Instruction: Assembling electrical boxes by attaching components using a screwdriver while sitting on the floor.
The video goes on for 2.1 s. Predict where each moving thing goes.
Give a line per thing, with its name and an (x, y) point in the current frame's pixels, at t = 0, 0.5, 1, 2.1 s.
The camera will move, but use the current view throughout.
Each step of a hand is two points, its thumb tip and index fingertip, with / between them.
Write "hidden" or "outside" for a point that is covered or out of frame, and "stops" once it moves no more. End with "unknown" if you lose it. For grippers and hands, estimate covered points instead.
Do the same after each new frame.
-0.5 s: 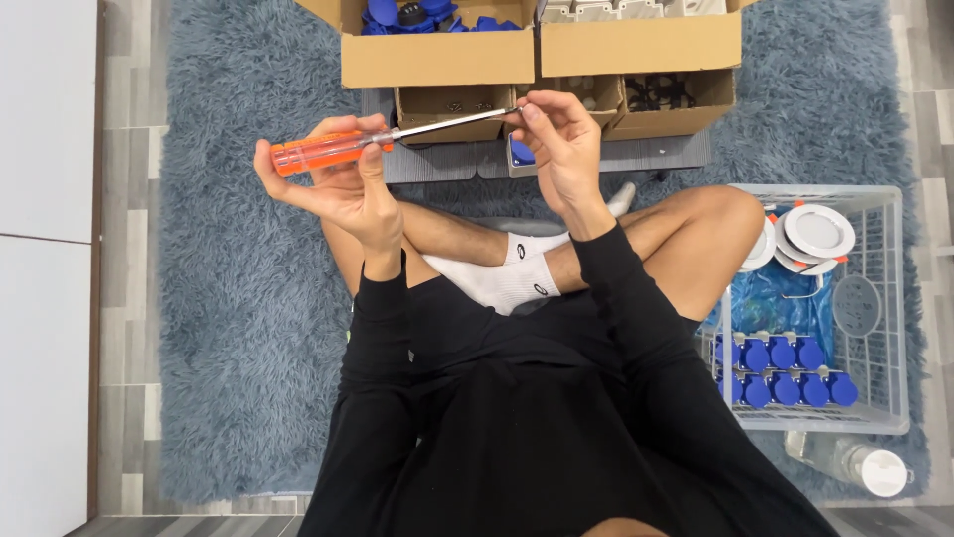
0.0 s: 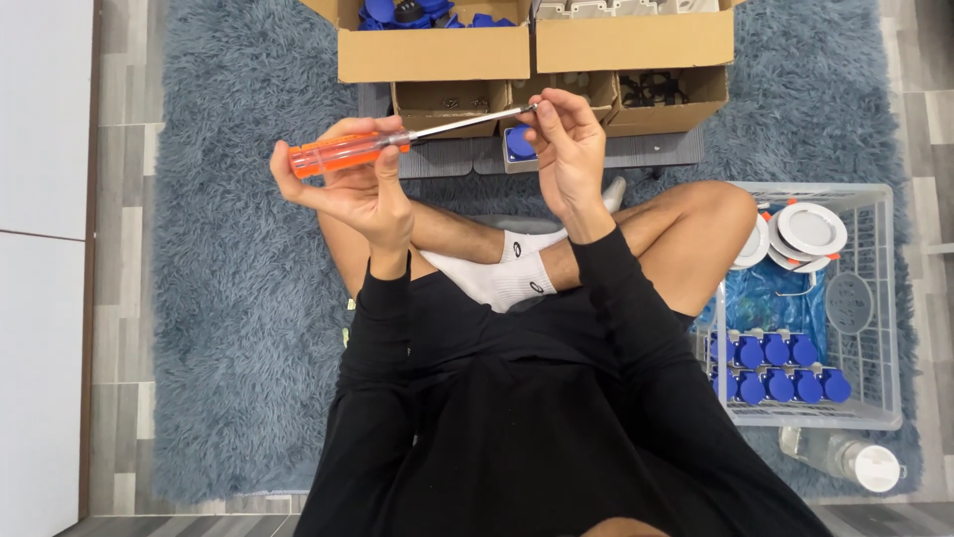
orange-handled screwdriver: (391, 142) (417, 149) (414, 151) (411, 103)
small metal screw: (532, 106) (558, 106) (545, 121) (499, 125)
left hand: (390, 142)/(285, 143) (417, 151)/(318, 149) (414, 155)/(313, 155) (418, 105)/(335, 62)
right hand: (547, 111)/(548, 94) (570, 115)/(573, 99) (557, 127)/(562, 114) (509, 162)/(512, 153)

